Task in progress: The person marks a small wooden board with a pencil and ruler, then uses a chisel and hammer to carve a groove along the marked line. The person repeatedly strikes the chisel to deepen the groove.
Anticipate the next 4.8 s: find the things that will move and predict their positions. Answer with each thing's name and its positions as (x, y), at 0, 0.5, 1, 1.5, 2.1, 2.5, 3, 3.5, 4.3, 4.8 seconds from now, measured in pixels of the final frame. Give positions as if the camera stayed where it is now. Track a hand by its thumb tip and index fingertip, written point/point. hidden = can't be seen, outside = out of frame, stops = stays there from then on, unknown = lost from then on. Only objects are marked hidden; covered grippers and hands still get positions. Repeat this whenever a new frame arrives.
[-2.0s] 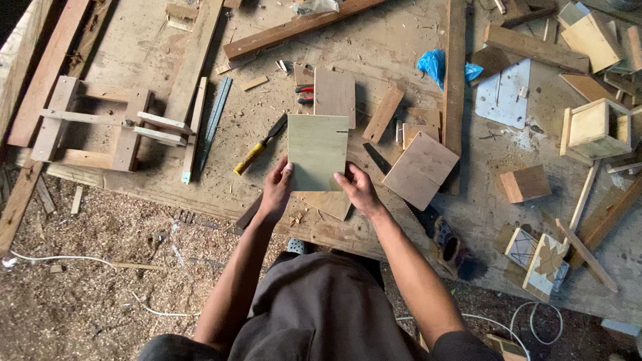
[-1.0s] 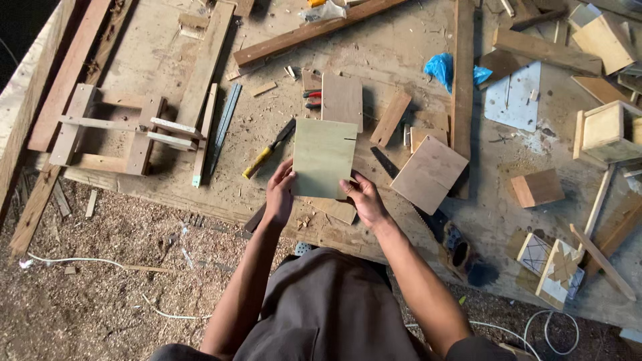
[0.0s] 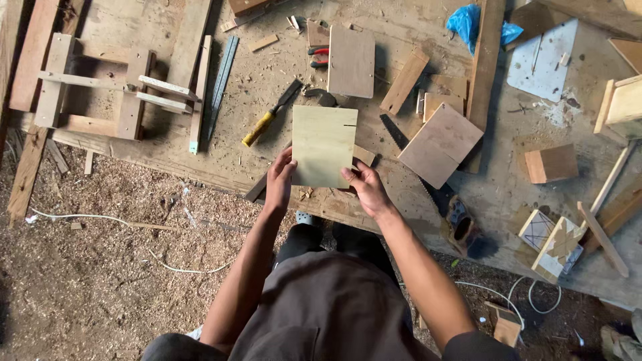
pale cream wooden board: (323, 146) (328, 147) (340, 158) (339, 182) (318, 173) (310, 172) (314, 175) (317, 171) (319, 169) (328, 172)
thin tan plywood square: (361, 157) (361, 157) (361, 157) (361, 157) (361, 157) (336, 160) (335, 168) (354, 164) (384, 160) (393, 164)
left hand: (294, 164)/(297, 149) (304, 167)/(290, 151) (322, 159)/(325, 176) (294, 169)/(280, 159) (288, 162)/(275, 154) (285, 160)/(274, 150) (307, 184)/(289, 159) (321, 209)/(299, 161) (324, 205)/(303, 159) (337, 203)/(308, 163)
right hand: (345, 172)/(340, 162) (349, 169)/(343, 161) (375, 167)/(391, 145) (358, 188)/(354, 185) (341, 204)/(350, 154) (336, 200)/(359, 158) (340, 187)/(355, 173) (375, 173)/(380, 171) (403, 170)/(407, 171) (411, 175)/(410, 175)

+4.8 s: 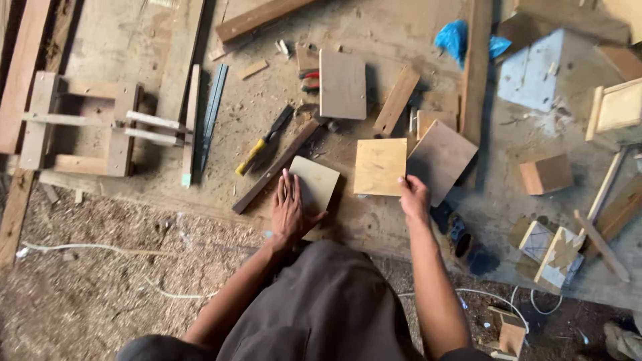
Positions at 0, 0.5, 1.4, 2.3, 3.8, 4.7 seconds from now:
pale cream wooden board: (311, 187) (318, 175) stops
thin tan plywood square: (380, 166) (378, 143) (380, 148) stops
pinkish board with protruding nails: (342, 84) (342, 84) (342, 84) (337, 77) (464, 133) (352, 110)
claw hammer with dark wooden handle: (282, 159) (282, 159) (269, 149) (252, 157) (258, 160) (263, 166)
left hand: (324, 213)/(292, 174) (298, 169)/(286, 149) (262, 165)/(252, 153) (250, 170)/(237, 160) (260, 167)/(248, 167) (321, 127)/(322, 132)
right hand: (400, 176)/(399, 175) (390, 170)/(402, 158) (331, 177)/(336, 170) (342, 106)/(366, 98) (451, 150)/(449, 154) (398, 191)/(400, 188)

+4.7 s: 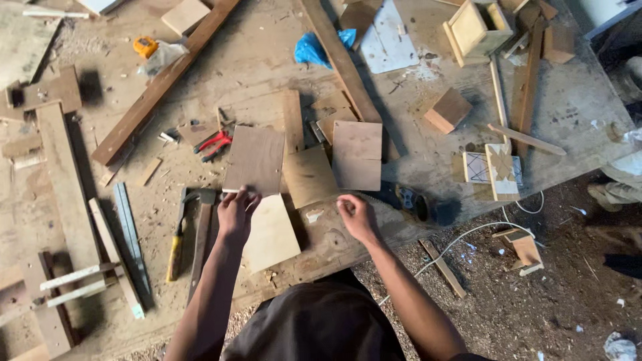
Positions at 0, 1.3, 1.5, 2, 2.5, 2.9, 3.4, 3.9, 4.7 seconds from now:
thin tan plywood square: (310, 176) (314, 174) (354, 166) (356, 182) stops
pinkish board with protruding nails: (255, 160) (280, 132) stops
pinkish-grey board with a center line: (357, 155) (398, 128) (400, 128) (402, 137) stops
claw hammer with dark wooden handle: (202, 246) (202, 246) (202, 246) (202, 246) (202, 246) (184, 274) (180, 271) (193, 266) (251, 235)
yellow-handled chisel: (179, 234) (179, 234) (179, 234) (179, 234) (179, 234) (171, 250) (166, 257) (160, 259) (171, 244)
left hand: (241, 188)/(244, 192) (345, 195)/(299, 173) (370, 196)/(332, 166) (310, 224)/(279, 211) (287, 255)/(252, 246) (184, 268)/(164, 264) (182, 270)/(176, 270) (200, 293)/(176, 274) (199, 258)/(183, 262)
right hand: (337, 202)/(338, 198) (408, 140)/(406, 142) (410, 143)/(407, 145) (346, 179)/(345, 171) (281, 242)/(275, 224) (261, 251)/(262, 238) (202, 257)/(217, 261) (199, 248)/(215, 255) (227, 221)/(239, 211)

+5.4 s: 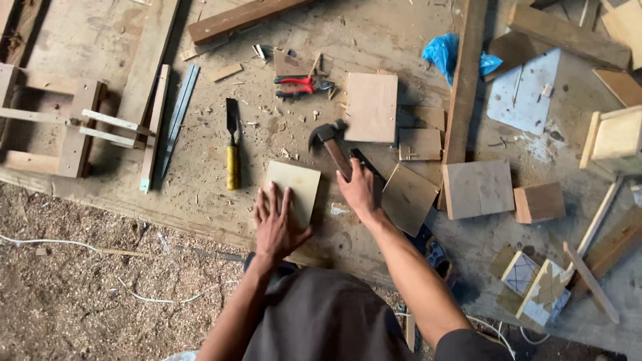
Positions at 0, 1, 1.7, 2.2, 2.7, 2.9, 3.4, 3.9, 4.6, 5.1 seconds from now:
pale cream wooden board: (290, 195) (278, 179) (279, 181) (279, 181) (275, 180) (273, 178) (299, 175) (303, 178) (281, 175) (271, 174)
pinkish board with protruding nails: (371, 107) (371, 107) (371, 107) (381, 107) (269, 140) (265, 150) (390, 113) (392, 121) stops
claw hammer with dark wooden handle: (357, 185) (373, 187) stops
thin wooden strip with pale green tip: (155, 127) (155, 127) (168, 125) (221, 130) (216, 124) (216, 124) (216, 124) (216, 124) (216, 124) (210, 124)
left hand: (311, 231)/(284, 186) (305, 203)/(270, 173) (179, 184)/(178, 187) (242, 192)/(226, 182) (279, 208)/(259, 189) (287, 209)/(263, 187) (310, 222)/(297, 193) (304, 226)/(300, 202) (275, 211)/(269, 192) (236, 178)/(225, 172)
right hand: (338, 171)/(351, 160) (323, 195)/(329, 172) (306, 209)/(306, 192) (394, 126)/(411, 116) (306, 154)/(303, 154) (299, 159)/(298, 155) (416, 141)/(420, 138) (355, 162)/(371, 145) (291, 190)/(299, 177) (278, 179)/(286, 173)

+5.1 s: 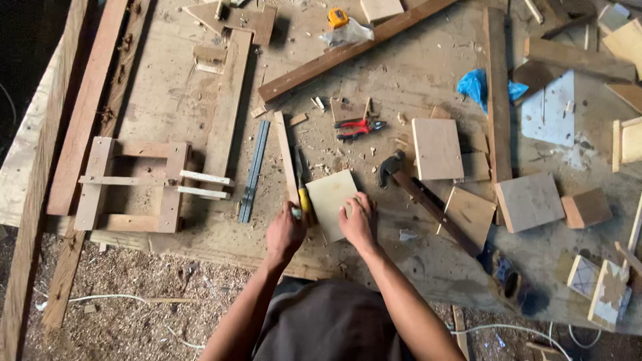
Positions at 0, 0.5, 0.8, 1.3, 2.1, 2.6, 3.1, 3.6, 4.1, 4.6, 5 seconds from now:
thin wooden strip with pale green tip: (287, 163) (290, 161) (287, 162) (274, 168) (270, 158) stops
left hand: (306, 210)/(293, 207) (306, 204)/(292, 199) (300, 203)/(286, 202) (281, 199)/(278, 199) (310, 206)/(291, 201) (358, 220)/(346, 199) (336, 237)/(328, 211) (362, 229)/(327, 201) (338, 236)/(324, 216) (334, 237)/(321, 217) (361, 244)/(357, 225)
right hand: (343, 208)/(349, 202) (342, 207)/(354, 196) (338, 210)/(358, 190) (344, 207)/(355, 188) (355, 217)/(357, 199) (366, 219)/(351, 197) (358, 202)/(359, 188) (374, 184)/(356, 193) (356, 206)/(342, 202) (353, 209)/(339, 203) (366, 210)/(361, 204)

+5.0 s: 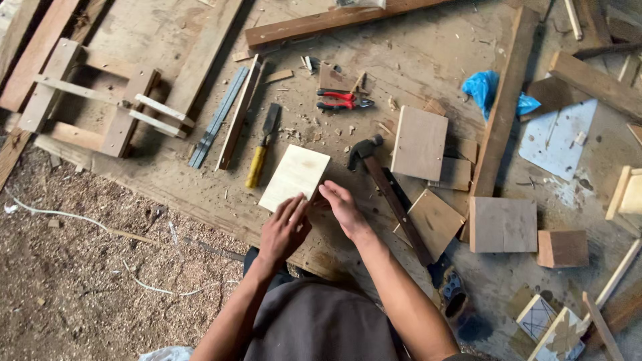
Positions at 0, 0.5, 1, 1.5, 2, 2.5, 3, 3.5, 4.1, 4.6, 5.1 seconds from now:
claw hammer with dark wooden handle: (395, 204) (395, 204) (395, 204) (372, 202) stops
left hand: (307, 219)/(305, 199) (309, 207)/(303, 188) (275, 185)/(256, 170) (262, 176)/(253, 164) (262, 175)/(246, 158) (306, 189)/(295, 168) (332, 175)/(330, 164) (446, 213)/(445, 205) (432, 210)/(432, 206) (384, 208)/(385, 196) (307, 201)/(276, 172)
right hand: (324, 187)/(325, 182) (340, 200)/(338, 194) (380, 196)/(394, 182) (362, 191)/(378, 176) (369, 192)/(376, 190) (359, 178)/(363, 178) (386, 167)/(389, 166) (504, 188)/(508, 188) (514, 181)/(513, 180) (482, 163)/(486, 162) (317, 179)/(317, 172)

